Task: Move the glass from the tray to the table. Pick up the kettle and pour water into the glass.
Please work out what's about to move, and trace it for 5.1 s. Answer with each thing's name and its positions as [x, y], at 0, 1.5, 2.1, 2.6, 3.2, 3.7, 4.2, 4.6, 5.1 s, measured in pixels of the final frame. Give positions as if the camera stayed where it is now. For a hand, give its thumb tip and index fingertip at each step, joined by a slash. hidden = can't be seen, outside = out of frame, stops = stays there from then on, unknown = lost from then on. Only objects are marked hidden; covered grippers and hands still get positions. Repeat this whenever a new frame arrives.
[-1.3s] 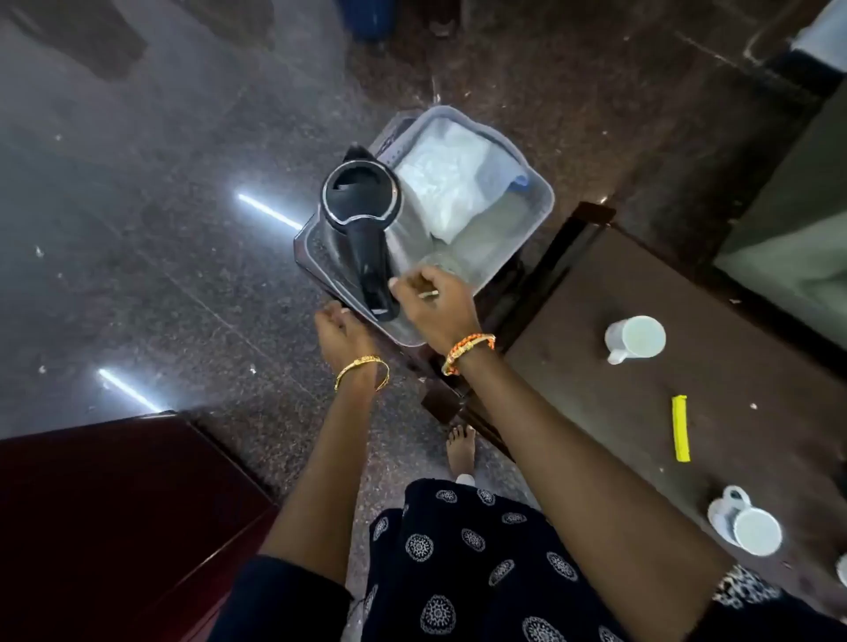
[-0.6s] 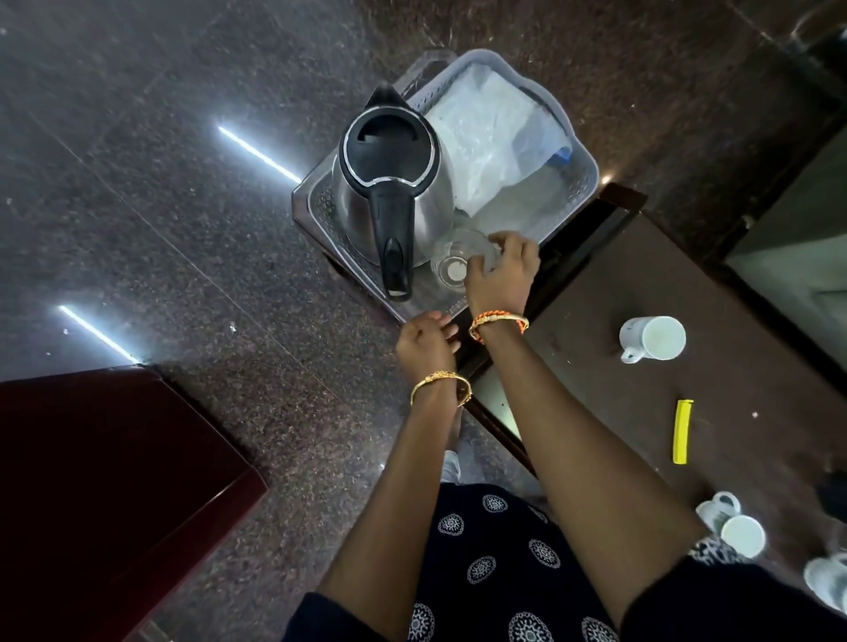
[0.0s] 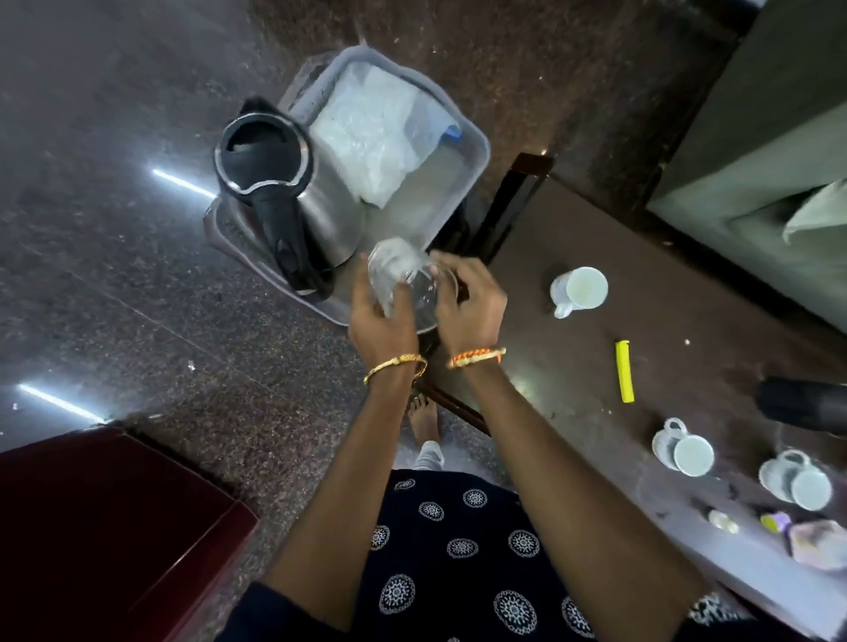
clear drinking glass: [405, 275] [759, 370] stops
steel electric kettle: [285, 196] [285, 196] [285, 196] [285, 196] [295, 202] [404, 213] [744, 417] outside outside
left hand: [400, 279]/[369, 261] [747, 371]/[729, 362] [544, 347]/[567, 347] [301, 303]/[314, 308] [311, 310]/[305, 304] [303, 312]/[293, 306] [633, 365]/[643, 359] [777, 454]/[793, 438] [800, 455]/[804, 446]
right hand: [444, 271]/[437, 257] [785, 386]/[778, 397] [659, 361]/[670, 386] [300, 256]/[317, 267] [283, 207]/[308, 257] [467, 189]/[485, 268] outside/[820, 474] outside outside

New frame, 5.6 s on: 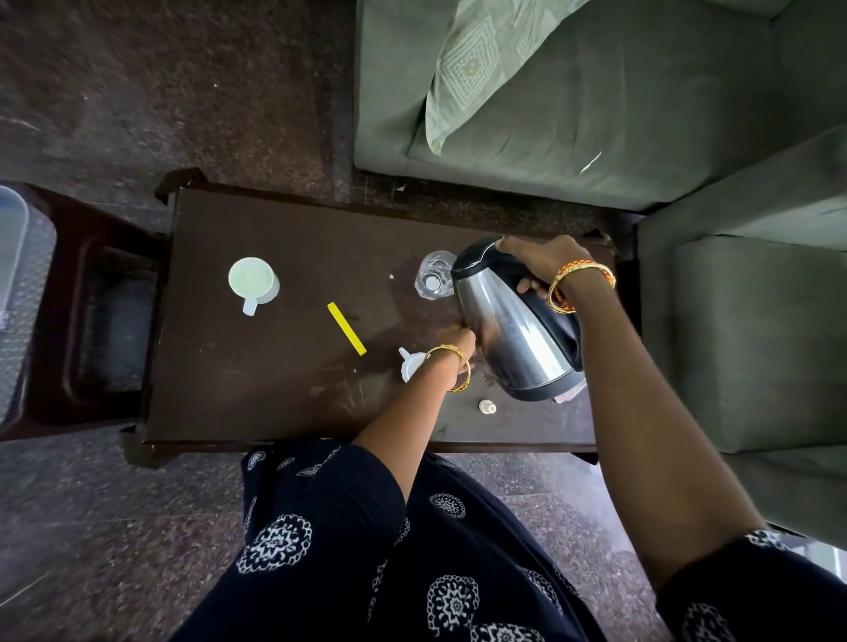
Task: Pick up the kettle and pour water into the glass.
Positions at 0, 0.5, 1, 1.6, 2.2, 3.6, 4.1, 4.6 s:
steel electric kettle: [513, 320] [530, 328] [535, 331] [535, 330] [536, 332] [456, 339] [96, 356] outside
left hand: [465, 344]/[481, 336] [486, 353]/[491, 341] [489, 362]/[501, 347] [479, 360]/[499, 350] [478, 357]/[498, 348] [388, 338]/[396, 338] outside outside
right hand: [495, 239]/[514, 276] [513, 246]/[536, 274] [517, 238]/[540, 268] [514, 235]/[536, 262] [514, 237]/[539, 264] [518, 341]/[509, 390] [98, 350]/[112, 392] outside

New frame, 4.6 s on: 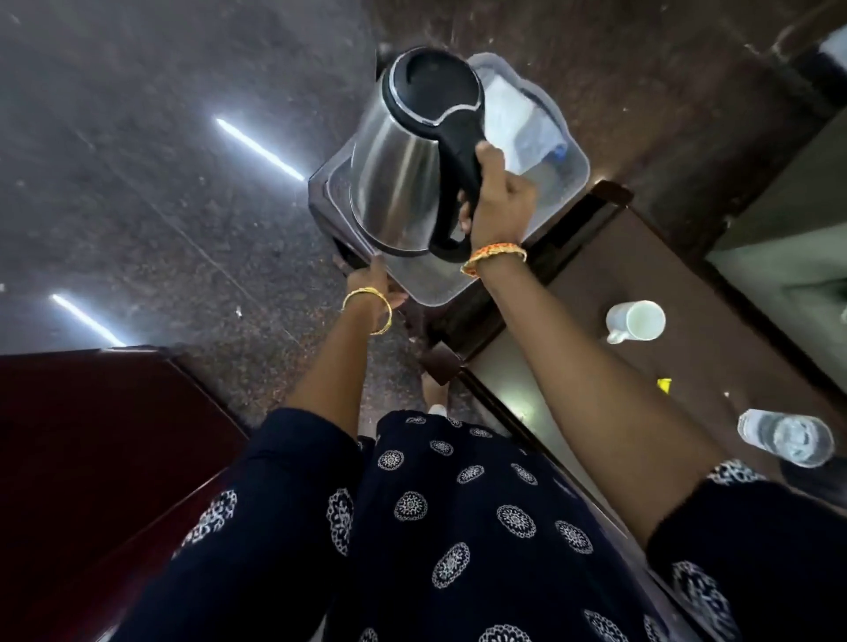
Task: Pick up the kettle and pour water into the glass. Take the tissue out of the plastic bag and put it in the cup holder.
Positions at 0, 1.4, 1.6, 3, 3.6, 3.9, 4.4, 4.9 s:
steel electric kettle: [413, 156] [405, 178] [389, 196] stops
plastic bag with blue zip: [519, 126] [519, 126] [519, 126] [575, 197] [648, 460] [728, 502] [752, 555] [781, 568]
left hand: [381, 253]/[392, 273] [422, 304]/[409, 294] [451, 314]/[449, 319] [554, 85]/[539, 111] [667, 442]/[671, 447] [725, 510]/[728, 514] [736, 537]/[725, 483] [738, 516]/[743, 524]
right hand: [477, 154]/[471, 207] [417, 207]/[412, 250] [458, 252]/[458, 269] [592, 197]/[595, 209] [677, 460]/[672, 462] [752, 514]/[743, 518] [762, 565]/[769, 568] [823, 607]/[821, 604]

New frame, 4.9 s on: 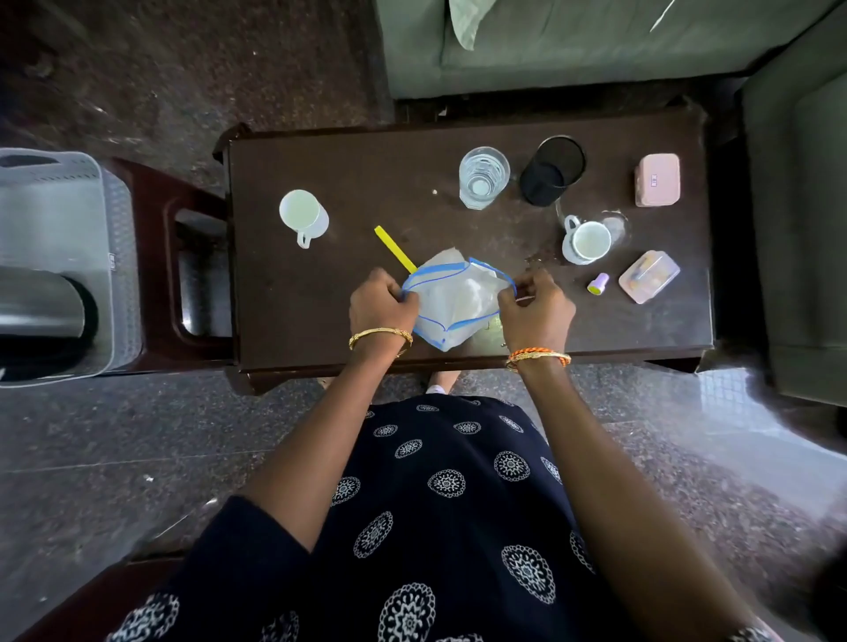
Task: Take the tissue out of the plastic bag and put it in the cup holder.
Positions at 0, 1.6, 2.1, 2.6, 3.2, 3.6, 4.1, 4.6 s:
plastic bag with blue zip: [454, 299] [428, 312] [406, 302] [373, 278] [337, 285] [352, 299] [360, 304] [360, 304]
white paper tissues: hidden hidden hidden hidden [412, 222] [477, 203] [498, 215] [536, 215]
left hand: [405, 293]/[402, 297] [399, 313]/[393, 317] [373, 303]/[368, 305] [337, 298]/[334, 301] [346, 286]/[334, 285] [423, 231]/[419, 256] [507, 230]/[505, 217] [530, 223]/[517, 221]

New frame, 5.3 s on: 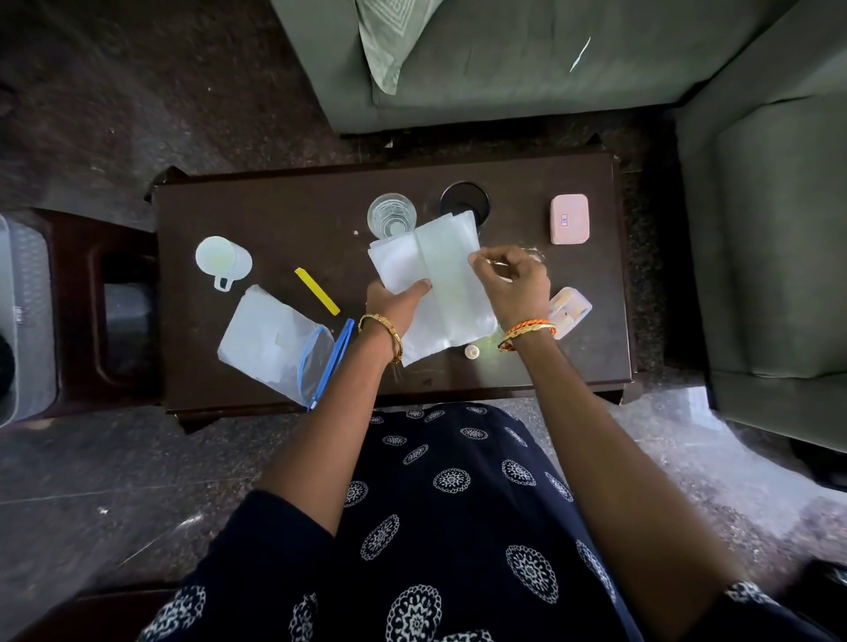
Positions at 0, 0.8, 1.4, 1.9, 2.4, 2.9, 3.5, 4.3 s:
white paper tissues: [437, 282] [445, 263] [449, 271] [445, 261] [449, 257] [447, 253] [479, 254] [473, 180]
left hand: [429, 282]/[403, 280] [443, 252]/[461, 259] [420, 255]/[441, 250] [426, 249]/[441, 250] [410, 231]/[458, 239] [442, 247]/[466, 251] [453, 250]/[447, 252] [452, 183]/[443, 188]
right hand: [473, 252]/[476, 257] [439, 275]/[444, 278] [468, 245]/[498, 238] [466, 258]/[471, 225] [431, 253]/[444, 259] [433, 269]/[434, 262] [497, 259]/[514, 236] [484, 187]/[517, 162]

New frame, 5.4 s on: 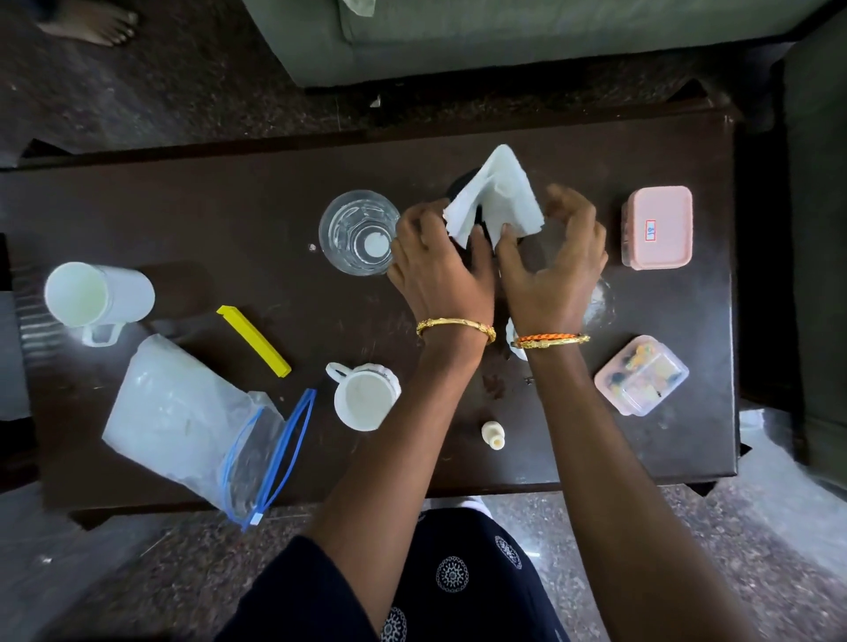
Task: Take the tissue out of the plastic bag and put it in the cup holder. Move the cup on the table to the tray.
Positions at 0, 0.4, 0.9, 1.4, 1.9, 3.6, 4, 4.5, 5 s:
tall white mug: [98, 298] [98, 298] [98, 298] [77, 295] outside outside outside hidden hidden
small white cup: [365, 396] [365, 396] [353, 393] [156, 330] outside outside outside hidden hidden
small white cup: [517, 339] [517, 339] [517, 339] [517, 339] [517, 339] [517, 339] [517, 339] [517, 339] [539, 334]
left hand: [477, 228]/[446, 212] [373, 386]/[359, 363] [157, 393]/[141, 381] [77, 307]/[107, 325] outside outside outside [400, 349]/[411, 355] [519, 339]/[505, 342]
right hand: [505, 225]/[543, 191] [435, 368]/[431, 359] [379, 395]/[384, 370] [195, 327]/[201, 305] outside outside outside [479, 319]/[473, 358] [555, 346]/[569, 318]

